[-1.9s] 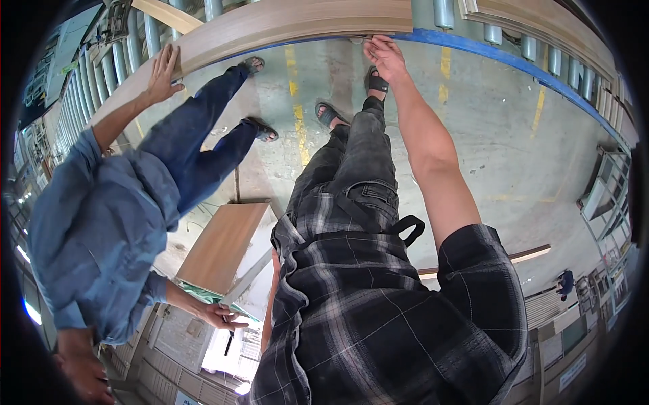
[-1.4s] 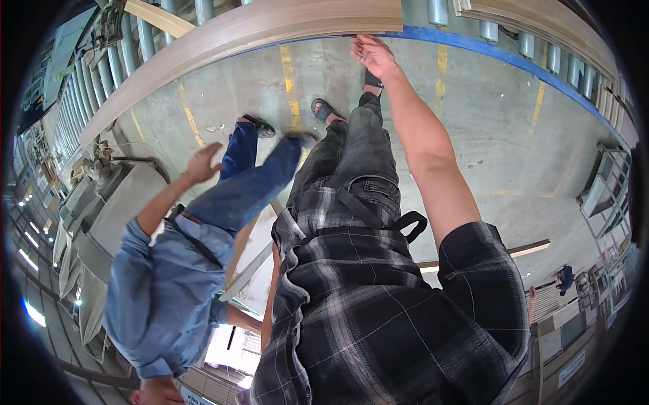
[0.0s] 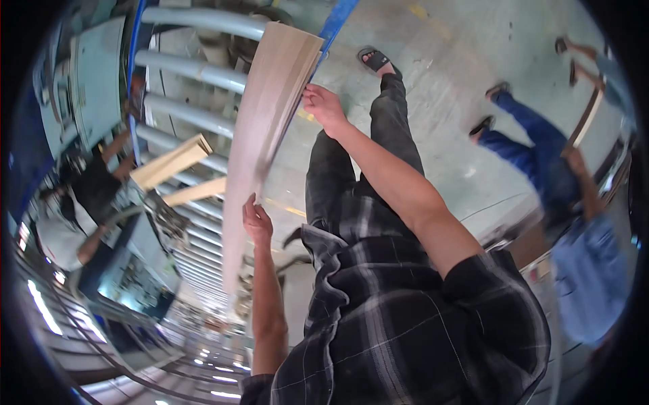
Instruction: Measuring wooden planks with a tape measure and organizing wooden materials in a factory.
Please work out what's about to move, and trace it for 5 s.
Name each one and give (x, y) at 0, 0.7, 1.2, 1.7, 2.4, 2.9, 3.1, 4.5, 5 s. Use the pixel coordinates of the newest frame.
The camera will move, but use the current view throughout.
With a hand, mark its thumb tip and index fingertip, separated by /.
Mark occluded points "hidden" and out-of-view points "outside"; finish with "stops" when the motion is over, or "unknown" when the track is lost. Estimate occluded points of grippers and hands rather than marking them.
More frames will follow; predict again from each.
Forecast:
small thin strip: hidden hidden hidden hidden (321, 61) hidden hidden (339, 197) hidden
left hand: (259, 204)/(255, 195) (288, 89)/(275, 65) unknown
right hand: (308, 102)/(306, 88) (305, 108)/(309, 89) (312, 99)/(311, 79) (319, 80)/(323, 59) (319, 68)/(332, 58) (317, 72)/(336, 66) (314, 84)/(328, 73) (335, 161)/(336, 158) (420, 198)/(426, 194)

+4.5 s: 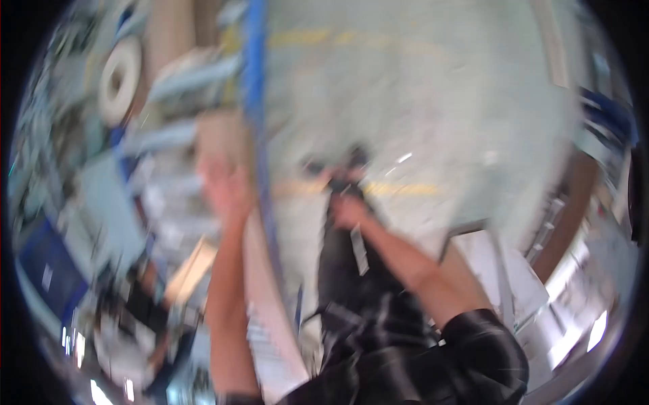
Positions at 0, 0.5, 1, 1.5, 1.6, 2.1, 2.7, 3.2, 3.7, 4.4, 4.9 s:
left hand: (239, 174)/(221, 158) (251, 179)/(219, 153) (251, 176)/(225, 146) (263, 188)/(247, 167) (265, 190)/(249, 167) (317, 208)/(303, 193) (458, 256)/(445, 249) (484, 224)/(477, 220) (520, 221)/(510, 211) (546, 215)/(536, 210) (555, 206)/(545, 204)
right hand: (340, 216)/(340, 213) (443, 211)/(447, 204) (418, 233)/(420, 227) (403, 252)/(404, 248) (406, 251)/(406, 247) (417, 272)/(418, 268) (445, 263)/(446, 260) (513, 248)/(510, 246) (527, 229)/(526, 226) (555, 213)/(554, 211) (569, 193)/(568, 190)

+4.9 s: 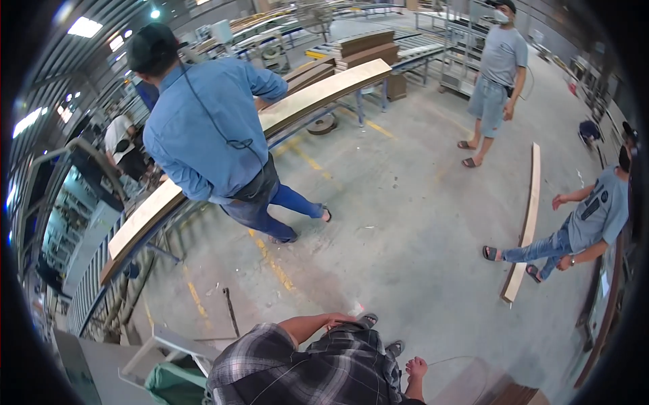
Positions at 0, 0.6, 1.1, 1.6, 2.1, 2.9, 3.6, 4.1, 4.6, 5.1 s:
left hand: (354, 320)/(350, 325) (354, 339)/(350, 342) (349, 341)/(350, 340) (343, 335)/(343, 336) unknown
right hand: (413, 359)/(415, 356) (429, 344)/(430, 342) (416, 345)/(418, 343) (419, 335)/(419, 334) (412, 331)/(412, 330) stops

